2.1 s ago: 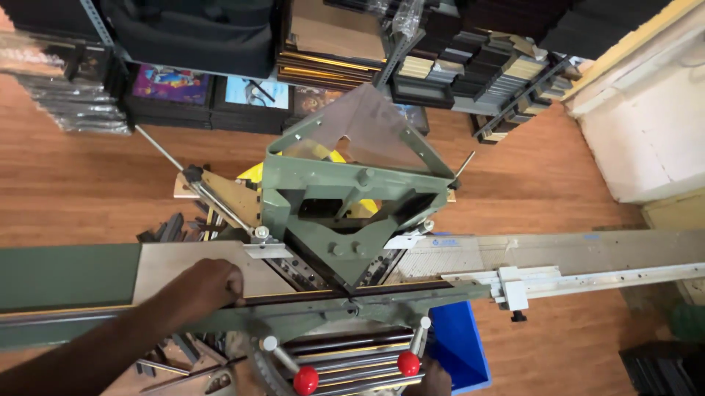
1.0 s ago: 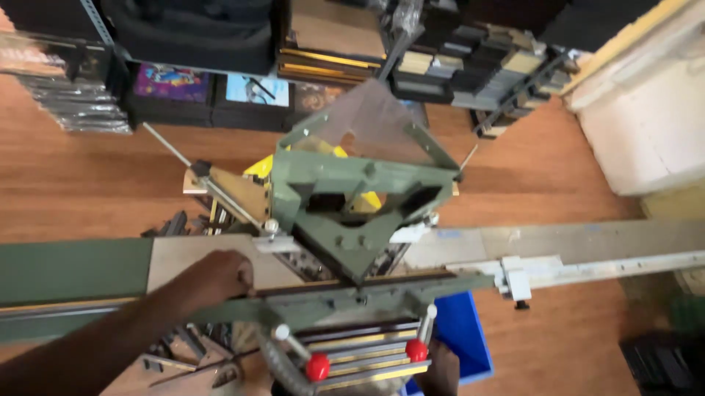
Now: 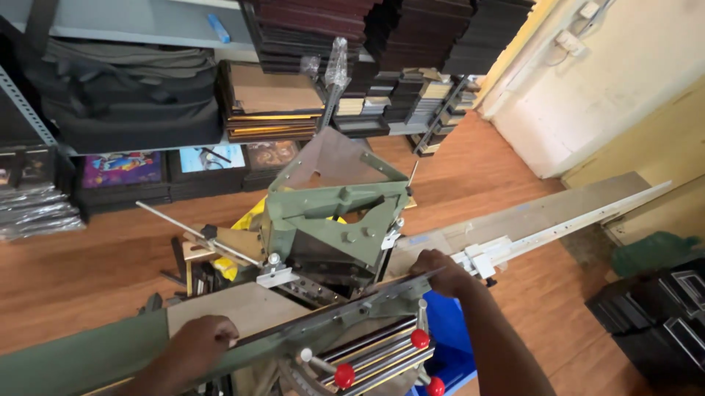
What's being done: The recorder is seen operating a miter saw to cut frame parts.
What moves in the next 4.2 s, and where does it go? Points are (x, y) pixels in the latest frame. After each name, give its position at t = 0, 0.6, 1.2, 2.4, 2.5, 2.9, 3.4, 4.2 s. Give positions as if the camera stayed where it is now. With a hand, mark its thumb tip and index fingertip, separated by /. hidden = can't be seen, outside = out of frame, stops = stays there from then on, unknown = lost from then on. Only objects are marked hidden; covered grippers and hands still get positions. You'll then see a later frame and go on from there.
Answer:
long black and gold moulding strip: (193, 358) (235, 341) (243, 337) (251, 341) (252, 339) (245, 339) stops
short black mitred frame piece: (402, 282) (457, 367) (392, 382) hidden hidden hidden hidden hidden
left hand: (231, 340)/(234, 339) (277, 325)/(285, 313) (276, 324)/(283, 316) (259, 336)/(257, 337) (259, 335)/(256, 338) (254, 331)/(253, 333) (254, 335)/(252, 336) (253, 337)/(251, 337)
right hand: (421, 282)/(414, 278) (420, 375)/(421, 373) (380, 395)/outside (411, 366)/(411, 353) (412, 365)/(412, 351) (413, 365)/(415, 345) (423, 363)/(421, 349) (419, 365)/(420, 346)

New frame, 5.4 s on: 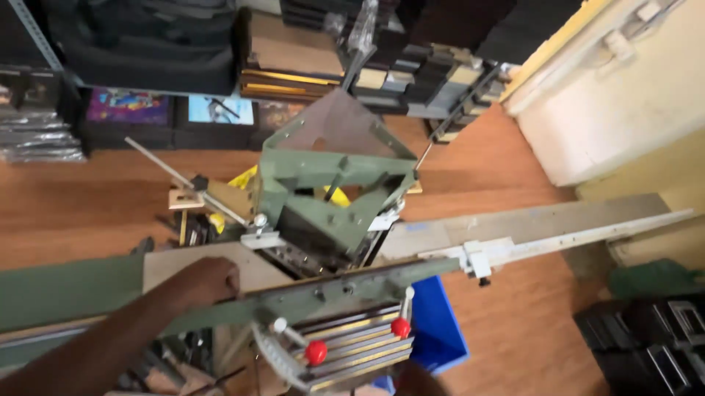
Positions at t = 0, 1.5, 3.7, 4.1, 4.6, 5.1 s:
long black and gold moulding strip: (198, 305) (166, 323) (240, 310) (240, 306) (234, 309) (231, 300)
short black mitred frame piece: (388, 264) (369, 370) hidden hidden hidden hidden
left hand: (234, 301)/(232, 294) (219, 299)/(218, 298) (255, 297)/(257, 295) (262, 277)/(262, 289) (254, 277)/(255, 289) (248, 255)/(252, 275)
right hand: (417, 394)/(423, 381) (353, 359)/(344, 375) (395, 368)/(401, 350) (396, 364)/(405, 348) (416, 360)/(413, 352) (413, 357)/(410, 341)

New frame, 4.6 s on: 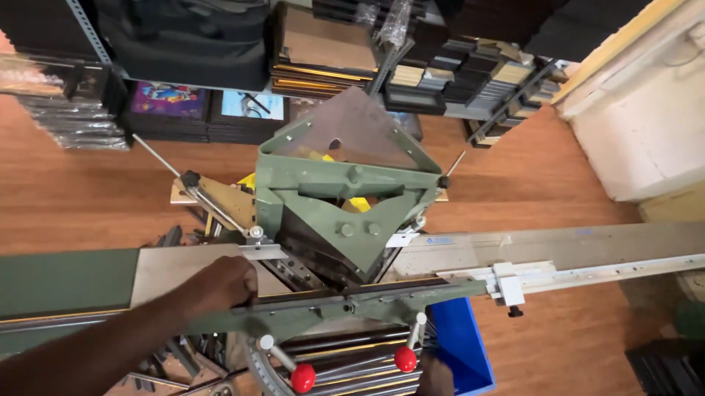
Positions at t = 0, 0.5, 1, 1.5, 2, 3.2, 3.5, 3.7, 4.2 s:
long black and gold moulding strip: (226, 305) (220, 296) (223, 300) (203, 299) (177, 312) (156, 320) (180, 308) (187, 312) (197, 311)
short black mitred frame piece: hidden hidden hidden (392, 281) (392, 281) (557, 366) (365, 395) (360, 380) (361, 375)
green triangular cutter head: (346, 205) (342, 201) (344, 203) (338, 205) (316, 198) stops
left hand: (249, 273)/(249, 285) (242, 250)/(244, 271) (243, 291)/(246, 292) (246, 267)/(245, 278) (239, 304)/(245, 299) (230, 301)/(228, 299) (246, 297)/(251, 292) (247, 297)/(262, 288) (221, 306)/(223, 302)
right hand: (423, 372)/(421, 363) (421, 368)/(419, 349) (419, 361)/(424, 352) (413, 363)/(414, 355) outside (486, 338)/(475, 349) outside (344, 373)/outside outside

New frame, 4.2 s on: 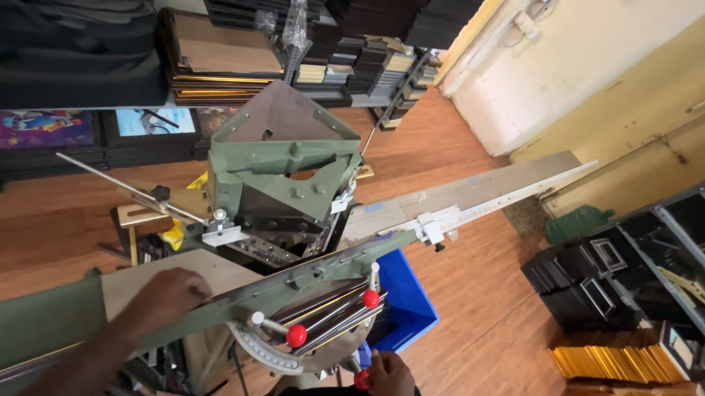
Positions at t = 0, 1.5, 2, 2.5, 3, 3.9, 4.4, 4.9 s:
long black and gold moulding strip: (182, 311) (215, 295) (214, 294) (210, 293) (203, 289) (198, 302) (185, 295) (169, 302)
green triangular cutter head: (282, 181) (302, 177) (296, 179) (306, 181) (300, 179) (303, 187) (298, 184) (288, 179)
left hand: (205, 300)/(205, 298) (230, 279)/(233, 282) (231, 277)/(234, 279) (232, 276)/(236, 279) (233, 273)/(234, 272) (225, 281)/(228, 283) (225, 274)/(229, 274) (240, 275)/(224, 284)
right hand: (373, 350)/(372, 363) (369, 323)/(374, 314) (363, 326)/(373, 302) (369, 315)/(372, 307) (370, 317)/(371, 302) (373, 314)/(372, 307) (369, 313)/(375, 304) (362, 340)/(361, 315)

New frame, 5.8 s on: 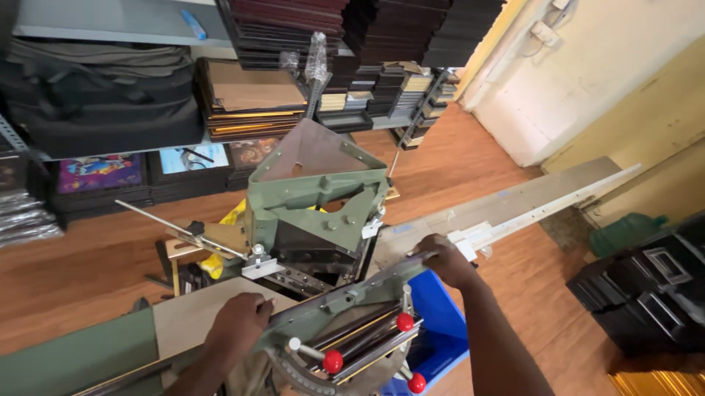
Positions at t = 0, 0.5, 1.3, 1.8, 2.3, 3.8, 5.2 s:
long black and gold moulding strip: (209, 344) (200, 345) (236, 332) (260, 325) (254, 326) (244, 327) (238, 331)
short black mitred frame piece: (399, 268) (407, 370) (378, 353) hidden hidden hidden hidden
left hand: (273, 303)/(264, 313) (230, 327)/(225, 326) (239, 330)/(240, 325) (268, 316)/(275, 311) (274, 305)/(279, 309) (271, 306)/(271, 311) (274, 313)/(275, 316)
right hand: (422, 269)/(417, 258) (396, 373)/(394, 375) (403, 370)/(407, 374) unknown

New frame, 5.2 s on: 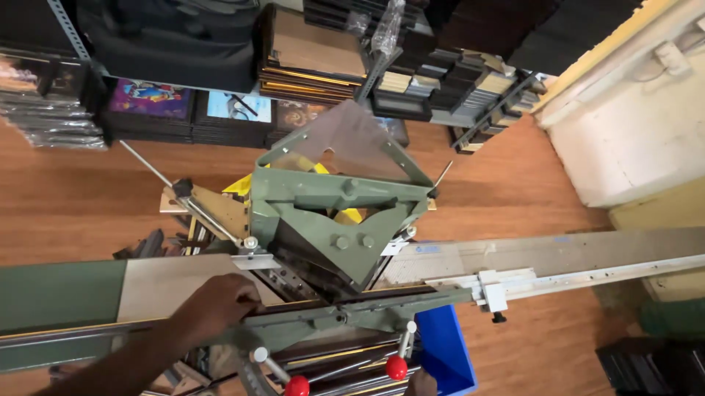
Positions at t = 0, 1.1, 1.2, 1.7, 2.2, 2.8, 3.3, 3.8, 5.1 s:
long black and gold moulding strip: (209, 318) (157, 326) (159, 324) (186, 319) (178, 321) (196, 302) (220, 303) (211, 304) (245, 306)
short black mitred frame piece: (391, 293) (401, 287) (448, 273) outside outside (364, 383) (361, 389) (356, 381) (356, 381)
green triangular cutter head: (339, 216) (322, 221) (322, 221) (322, 221) (322, 221) (322, 221) (322, 221) (322, 221) (336, 216)
left hand: (253, 309)/(254, 312) (258, 285)/(253, 281) (258, 284)/(253, 281) (264, 287)/(261, 285) (263, 284)/(258, 285) (209, 290)/(206, 280) (231, 298)/(240, 291) (198, 304)/(199, 301) (239, 303)/(238, 299)
right hand: (410, 377)/(417, 356) (435, 297)/(423, 280) (439, 296)/(435, 278) outside outside (359, 387)/outside (354, 395)/outside outside (394, 365)/(399, 354)

